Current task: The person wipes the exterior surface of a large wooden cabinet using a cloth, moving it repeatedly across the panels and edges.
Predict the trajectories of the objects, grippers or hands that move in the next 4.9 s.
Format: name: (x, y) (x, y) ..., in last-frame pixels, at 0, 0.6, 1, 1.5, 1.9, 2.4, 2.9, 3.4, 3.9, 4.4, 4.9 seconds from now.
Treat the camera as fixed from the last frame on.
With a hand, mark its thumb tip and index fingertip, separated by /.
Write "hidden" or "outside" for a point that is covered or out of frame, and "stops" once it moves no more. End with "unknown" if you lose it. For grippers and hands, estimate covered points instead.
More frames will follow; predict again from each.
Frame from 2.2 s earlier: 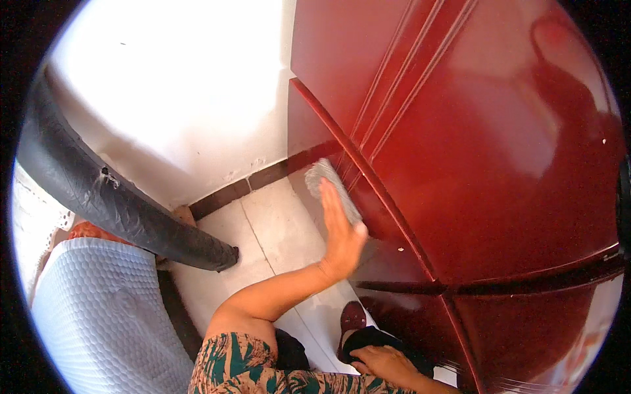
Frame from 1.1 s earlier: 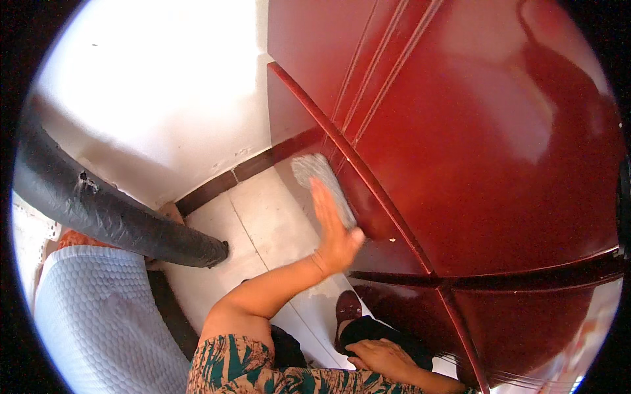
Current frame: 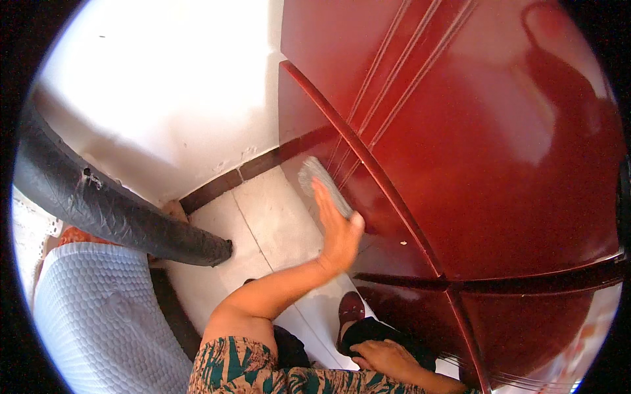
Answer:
gray cleaning cloth: (322, 185) (287, 153) (291, 165) (331, 196) (377, 222) (378, 237) (307, 159) (361, 242) (307, 171) (305, 170) (366, 261)
left hand: (357, 207)/(318, 182) (297, 153)/(284, 148) (301, 167)/(297, 163) (370, 238)/(334, 195) (393, 284)/(391, 246) (394, 288)/(399, 247) (344, 187)/(301, 151) (371, 293)/(370, 261) (291, 176)/(297, 159) (311, 184)/(296, 160) (360, 277)/(369, 266)

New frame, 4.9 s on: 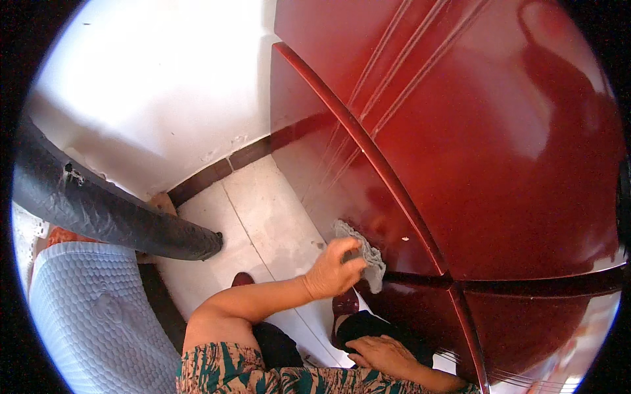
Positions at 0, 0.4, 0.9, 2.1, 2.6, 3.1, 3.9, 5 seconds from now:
gray cleaning cloth: (361, 254) (318, 205) (355, 264) (317, 231) (334, 261) (341, 232) (328, 193) (379, 217)
left hand: (354, 270)/(364, 260) (320, 217)/(307, 196) (355, 261)/(345, 249) (316, 230)/(314, 222) (326, 249)/(323, 246) (339, 232)/(332, 217) (331, 207)/(322, 186) (369, 240)/(378, 222)

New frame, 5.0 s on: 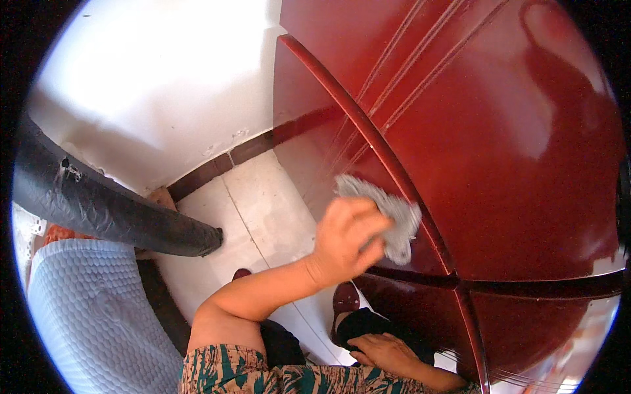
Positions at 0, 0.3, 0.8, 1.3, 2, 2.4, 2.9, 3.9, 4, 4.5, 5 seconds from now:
gray cleaning cloth: (385, 215) (331, 152) (397, 226) (345, 203) (365, 272) (355, 311) (357, 333) (364, 371) (362, 364) (361, 380) (356, 372)
left hand: (374, 238)/(384, 220) (333, 168)/(320, 141) (384, 246)/(398, 232) (342, 218)/(340, 197) (360, 272)/(359, 250) (338, 319)/(345, 280) (350, 325)/(369, 307) (354, 371)/(363, 343) (356, 372)/(364, 338) (360, 393)/(376, 349) (346, 364)/(364, 349)
right hand: (351, 356)/(351, 342) (351, 356)/(351, 342) (352, 356)/(352, 342) (351, 355)/(352, 343) (345, 340)/(345, 329) (351, 338)/(356, 326) (387, 350)/(385, 320) (384, 387)/(390, 385) (386, 379)/(393, 378) (383, 367)/(385, 363) (387, 362)/(391, 353)

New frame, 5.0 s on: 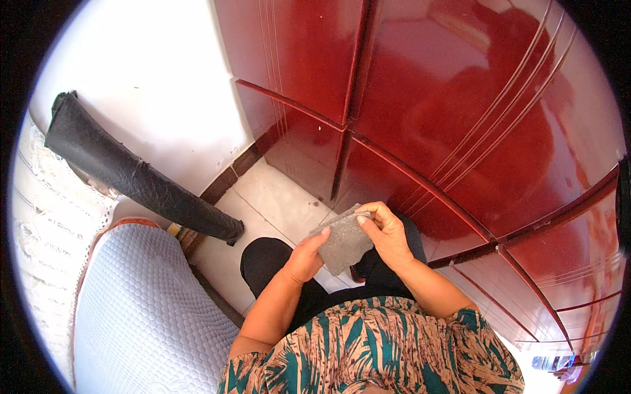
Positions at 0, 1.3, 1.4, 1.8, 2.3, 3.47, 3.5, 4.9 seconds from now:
gray cleaning cloth: (342, 240) (426, 139) (412, 169) outside (392, 122) (471, 184) (478, 170) hidden
left hand: (326, 227)/(343, 225) (319, 222)/(330, 219) (323, 222)/(333, 219) (322, 223)/(330, 218) (323, 222)/(330, 216) (318, 224)/(325, 219) stops
right hand: (358, 222)/(358, 213) (423, 163)/(405, 129) (407, 189)/(390, 162) unknown

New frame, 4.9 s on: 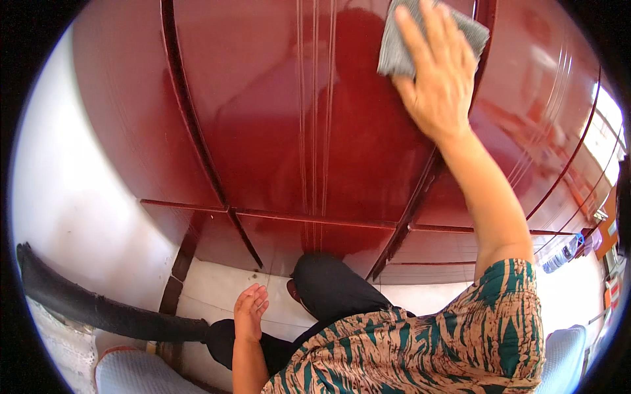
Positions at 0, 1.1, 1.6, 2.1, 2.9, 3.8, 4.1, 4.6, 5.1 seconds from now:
gray cleaning cloth: (430, 41) (287, 113) (238, 233) (241, 265) (193, 187) (185, 164) (189, 188) (152, 191) (108, 97)
left hand: (251, 293)/(256, 286) (232, 255)/(236, 252) (238, 255)/(236, 248) (234, 264)/(237, 260) (227, 190)/(190, 180) (219, 175)/(186, 155) (214, 193)/(183, 183) (160, 187)/(148, 190) (124, 94)/(103, 87)
right hand: (400, 71)/(401, 14) (285, 152)/(254, 109) (252, 248)/(230, 236) (240, 247)/(238, 251) (245, 306)/(244, 309) (246, 322)/(244, 319) (251, 324)/(248, 321) (250, 325)/(248, 323) (254, 325)/(252, 326)

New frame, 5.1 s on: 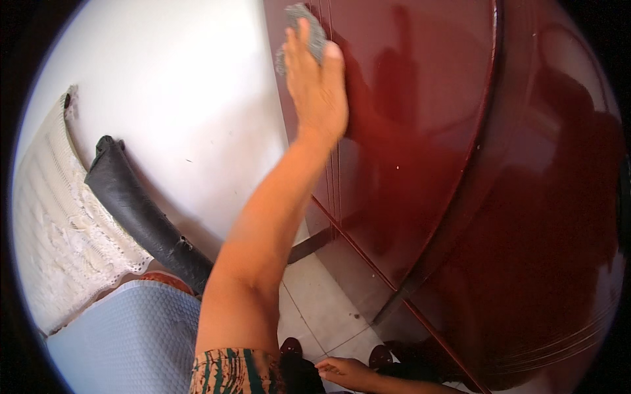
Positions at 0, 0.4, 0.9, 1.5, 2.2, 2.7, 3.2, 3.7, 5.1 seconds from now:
gray cleaning cloth: (304, 41) (280, 150) (352, 169) (302, 181) (300, 198) (328, 268) (323, 233) (328, 269) (310, 235)
left hand: (334, 50)/(299, 23) (287, 150)/(280, 148) (386, 205)/(355, 154) (314, 190)/(299, 177) (303, 200)/(295, 195) (322, 258)/(330, 257) (335, 241)/(321, 228) (327, 259)/(325, 259) (309, 231)/(312, 234)
right hand: (319, 374)/(316, 367) (317, 375)/(313, 370) (320, 371)/(319, 365) (321, 372)/(321, 364) (319, 379)/(318, 369) (319, 380)/(319, 372) (331, 382)/(334, 375) (339, 380)/(338, 366) (339, 383)/(336, 368)

